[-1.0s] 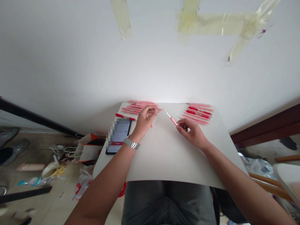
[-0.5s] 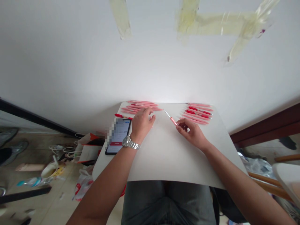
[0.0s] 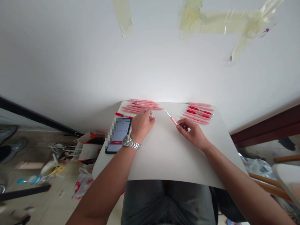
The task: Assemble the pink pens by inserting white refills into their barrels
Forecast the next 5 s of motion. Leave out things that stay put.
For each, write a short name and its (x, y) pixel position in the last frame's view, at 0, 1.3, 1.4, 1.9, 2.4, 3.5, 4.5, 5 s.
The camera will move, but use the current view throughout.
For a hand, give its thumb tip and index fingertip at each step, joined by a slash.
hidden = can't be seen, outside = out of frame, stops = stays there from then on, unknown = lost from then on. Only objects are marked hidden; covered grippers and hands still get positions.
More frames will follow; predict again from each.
pink pen tip section: hidden (159, 116) (159, 116) (157, 112) (156, 110) (162, 114) (166, 115) (166, 115)
left hand: (152, 118)/(152, 115) (160, 112)/(160, 112) (160, 112)/(159, 112) (154, 106)/(154, 111) (153, 105)/(152, 111) (160, 110)/(158, 109) (163, 112)/(162, 110) (163, 112)/(162, 111)

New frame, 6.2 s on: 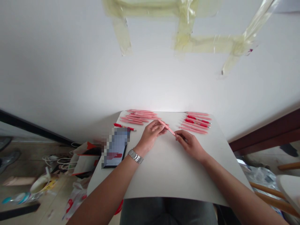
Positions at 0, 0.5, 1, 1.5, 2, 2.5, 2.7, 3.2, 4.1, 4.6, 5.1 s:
right hand: (177, 137)/(174, 137) (176, 137)/(176, 135) (178, 133)/(174, 133) (178, 133)/(179, 140) (176, 135)/(178, 132) (180, 132)/(176, 136) (179, 133)/(176, 132) (180, 132)/(177, 137) (179, 132)/(176, 135) (177, 135)/(178, 134) (179, 133)/(176, 137)

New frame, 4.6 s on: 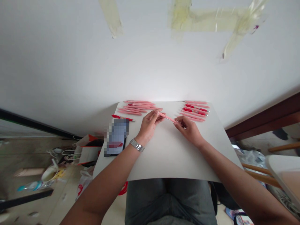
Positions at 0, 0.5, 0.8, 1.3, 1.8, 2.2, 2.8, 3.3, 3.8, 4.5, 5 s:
pink pen barrel with white refill: (173, 121) (174, 120) (174, 121) (174, 121) (173, 121) (174, 120) (175, 120) (180, 116) (183, 118) (185, 119) (185, 120)
pink pen tip section: (163, 115) (163, 114) (163, 114) (163, 115) (163, 116) (163, 115) (164, 116) (168, 116) (173, 123) (173, 129) (174, 130)
left hand: (158, 111)/(162, 110) (159, 112)/(163, 110) (159, 111)/(162, 109) (159, 112)/(163, 111) (159, 112)/(163, 111) (160, 112)/(164, 111) (160, 113)/(164, 110) (165, 117)/(166, 115) (173, 126)/(171, 125) (175, 127)/(174, 130) (176, 131)/(175, 131)
right hand: (175, 123)/(176, 122) (177, 121)/(174, 125) (174, 125)/(176, 122) (176, 123)/(176, 125) (177, 122)/(176, 125) (177, 122)/(176, 123) (176, 123)/(176, 122) (185, 115)/(182, 116) (189, 112)/(181, 114) (193, 109)/(183, 116) (190, 112)/(183, 116)

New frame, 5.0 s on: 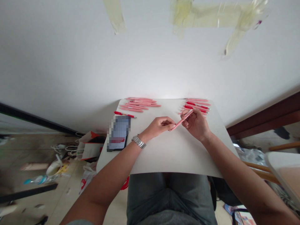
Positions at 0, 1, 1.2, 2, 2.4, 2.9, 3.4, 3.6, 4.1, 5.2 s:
pink pen barrel with white refill: (186, 116) (187, 116) (186, 115) (182, 116) (183, 112) (187, 110) (178, 120) (178, 120) (182, 121) (191, 118)
pink pen tip section: (175, 127) (175, 125) (175, 124) (170, 116) (170, 114) (177, 122) (170, 115) (170, 116) (172, 119) (181, 116)
left hand: (176, 127)/(175, 127) (176, 126)/(175, 126) (176, 126)/(175, 124) (169, 117)/(168, 116) (168, 115)/(168, 114) (173, 120)/(173, 119) (170, 117)/(171, 114) (170, 117)/(169, 115) (171, 119)/(170, 119) (168, 116)/(167, 118)
right hand: (191, 108)/(184, 113) (193, 106)/(185, 113) (193, 106)/(184, 113) (184, 113)/(184, 112) (182, 115)/(180, 116) (185, 113)/(182, 113) (178, 121)/(175, 121) (178, 122)/(175, 122) (178, 121)/(178, 122) (186, 118)/(186, 118)

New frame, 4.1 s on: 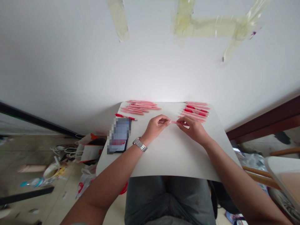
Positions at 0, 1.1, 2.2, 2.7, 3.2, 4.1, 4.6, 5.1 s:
pink pen barrel with white refill: (182, 124) (191, 121) (192, 121) (195, 122) stops
pink pen tip section: (172, 122) (181, 119) stops
pink pen: (133, 112) (133, 112) (133, 112) (133, 112) (133, 112) (132, 112) (134, 107) (159, 109)
left hand: (172, 122)/(170, 122) (168, 120)/(168, 121) (168, 119)/(168, 122) (167, 119)/(167, 121) (166, 119)/(167, 121) (127, 112)/(127, 112) (129, 108)/(130, 107) (154, 117)/(154, 118)
right hand: (178, 124)/(178, 125) (186, 122)/(186, 121) (187, 121)/(186, 119) (179, 124)/(179, 125) stops

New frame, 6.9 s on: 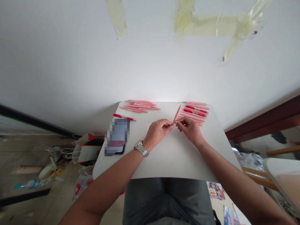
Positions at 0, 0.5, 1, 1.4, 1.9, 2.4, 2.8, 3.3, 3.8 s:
pink pen: (176, 116) (175, 117) (173, 115) (173, 114) (172, 118) (169, 122) (171, 123) stops
left hand: (173, 127)/(173, 127) (172, 127)/(173, 126) (171, 125)/(171, 124) (172, 124)/(171, 122) (166, 118)/(166, 116) (161, 114)/(165, 112) (164, 116)/(168, 116) (165, 116)/(169, 121) (164, 116)/(169, 120)
right hand: (175, 122)/(176, 124) (191, 112)/(192, 116) (205, 106)/(206, 103) (174, 117)/(173, 118) (172, 124)/(173, 127) (171, 127)/(168, 129) (174, 123)/(168, 129) (172, 124)/(170, 130) (172, 123)/(169, 127)

